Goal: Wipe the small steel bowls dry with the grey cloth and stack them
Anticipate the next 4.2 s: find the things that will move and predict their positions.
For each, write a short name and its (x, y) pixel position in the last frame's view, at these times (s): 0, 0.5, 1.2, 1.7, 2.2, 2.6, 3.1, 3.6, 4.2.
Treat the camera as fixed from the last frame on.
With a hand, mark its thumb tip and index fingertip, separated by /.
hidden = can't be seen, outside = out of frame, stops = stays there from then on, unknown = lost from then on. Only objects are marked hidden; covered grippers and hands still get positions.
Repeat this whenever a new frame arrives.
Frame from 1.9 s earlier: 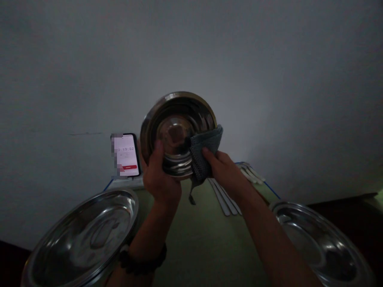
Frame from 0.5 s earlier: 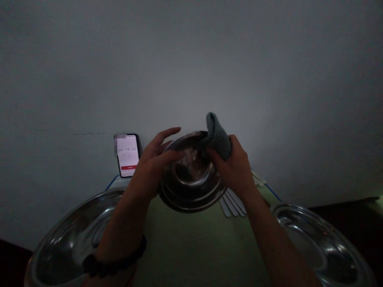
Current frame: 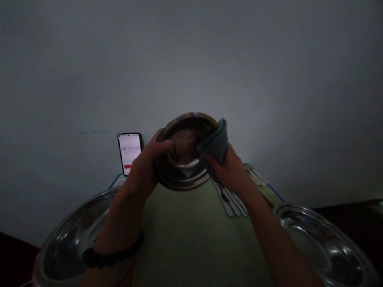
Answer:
small steel bowl: (187, 151) (200, 157) (193, 137) (207, 149) (205, 157) (212, 165) (214, 163) (194, 153) (201, 156)
grey cloth: (215, 143) (229, 135) (213, 150) (228, 138) (217, 142) (222, 145) (207, 153) (195, 161) (187, 159)
left hand: (176, 138)/(184, 129) (192, 140)/(196, 127) (177, 138)/(177, 129) (203, 143)/(196, 124) (203, 139)/(202, 133) (205, 141)/(214, 140) (197, 140)/(209, 144) (185, 138)/(188, 133) (183, 134)/(194, 136)
right hand: (207, 155)/(213, 147) (220, 144)/(233, 137) (205, 153)/(214, 149) (217, 148)/(236, 138) (222, 151)/(215, 145) (208, 154)/(207, 145) (198, 163)/(198, 152) (195, 175)/(191, 173) (184, 173)/(179, 159)

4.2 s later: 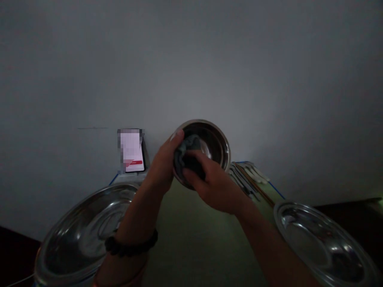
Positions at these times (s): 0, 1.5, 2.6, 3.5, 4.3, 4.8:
small steel bowl: (202, 153) (187, 144) (197, 166) (187, 171) (195, 148) (199, 193)
grey cloth: (189, 156) (203, 148) (207, 158) (201, 157) (229, 149) (213, 173)
left hand: (184, 131)/(195, 133) (173, 127)/(179, 124) (180, 136)/(179, 129) (187, 143)/(186, 160) (165, 131)/(174, 138) (199, 155)/(197, 167)
right hand: (185, 170)/(180, 156) (194, 164)/(195, 150) (203, 169)/(202, 171) (205, 155)/(199, 165) (224, 140)/(216, 145) (209, 152)/(212, 164)

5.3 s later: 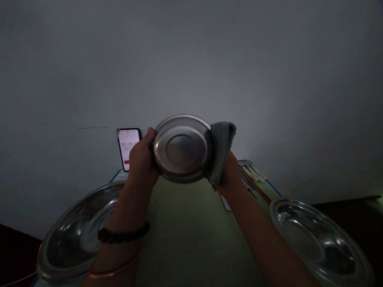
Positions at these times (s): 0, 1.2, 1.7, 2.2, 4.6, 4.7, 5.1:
small steel bowl: (184, 148) (197, 178) (197, 176) (197, 173) (192, 154) (192, 155) (193, 185)
grey cloth: (221, 149) (222, 161) (218, 160) (215, 159) (229, 153) (226, 156) (213, 171)
left hand: (157, 127)/(163, 137) (193, 145)/(191, 162) unknown
right hand: (213, 141)/(207, 148) (210, 149)/(206, 158) unknown

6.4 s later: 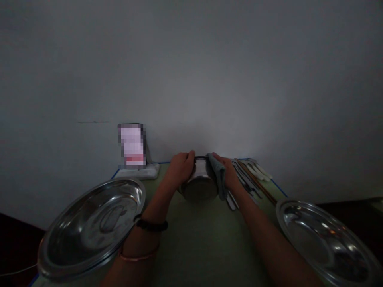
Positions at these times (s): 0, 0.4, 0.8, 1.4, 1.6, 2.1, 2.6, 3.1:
small steel bowl: (199, 179) (195, 184) (195, 180) (196, 181) (195, 180) (196, 180) (200, 170) (197, 167)
grey cloth: (218, 174) (210, 176) (213, 175) (211, 177) (214, 175) (215, 174) (224, 163) (225, 162)
left hand: (195, 152)/(194, 168) (196, 150)/(196, 164) (192, 149)/(193, 166) (197, 151)/(195, 168) (195, 151)/(193, 167) (199, 151)/(192, 169) (193, 139)/(192, 158) (183, 135)/(186, 153)
right hand: (210, 154)/(211, 167) (203, 155)/(206, 169) (208, 155)/(212, 170) (206, 155)/(211, 170) (210, 157)/(209, 170) (207, 158)/(206, 168) (216, 140)/(213, 155) (217, 140)/(208, 150)

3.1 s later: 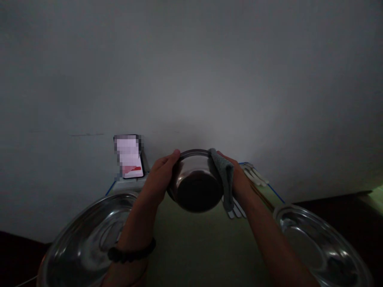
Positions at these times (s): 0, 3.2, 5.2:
small steel bowl: (197, 181) (208, 162) (192, 166)
grey cloth: (224, 175) (234, 160) (225, 158)
left hand: (181, 150)/(185, 167) (183, 147)/(188, 171) (160, 147)/(171, 151)
right hand: (216, 153)/(207, 163) (236, 150)/(225, 140) (229, 152)/(217, 140)

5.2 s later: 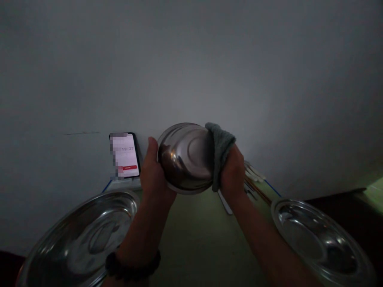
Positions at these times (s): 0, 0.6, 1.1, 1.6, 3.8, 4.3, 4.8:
small steel bowl: (188, 158) (190, 155) (201, 180) (189, 168) (182, 154) (200, 170) (197, 156)
grey cloth: (220, 150) (195, 151) (210, 155) (220, 153) (209, 151) (226, 148) (226, 146)
left hand: (155, 139)/(167, 144) (174, 142)/(191, 155) (196, 152)/(191, 175) unknown
right hand: (223, 143)/(211, 133) (196, 161)/(195, 138) (213, 142)/(205, 139) (214, 141)/(205, 150) (218, 139)/(201, 142) (224, 135)/(210, 141) (227, 135)/(210, 137)

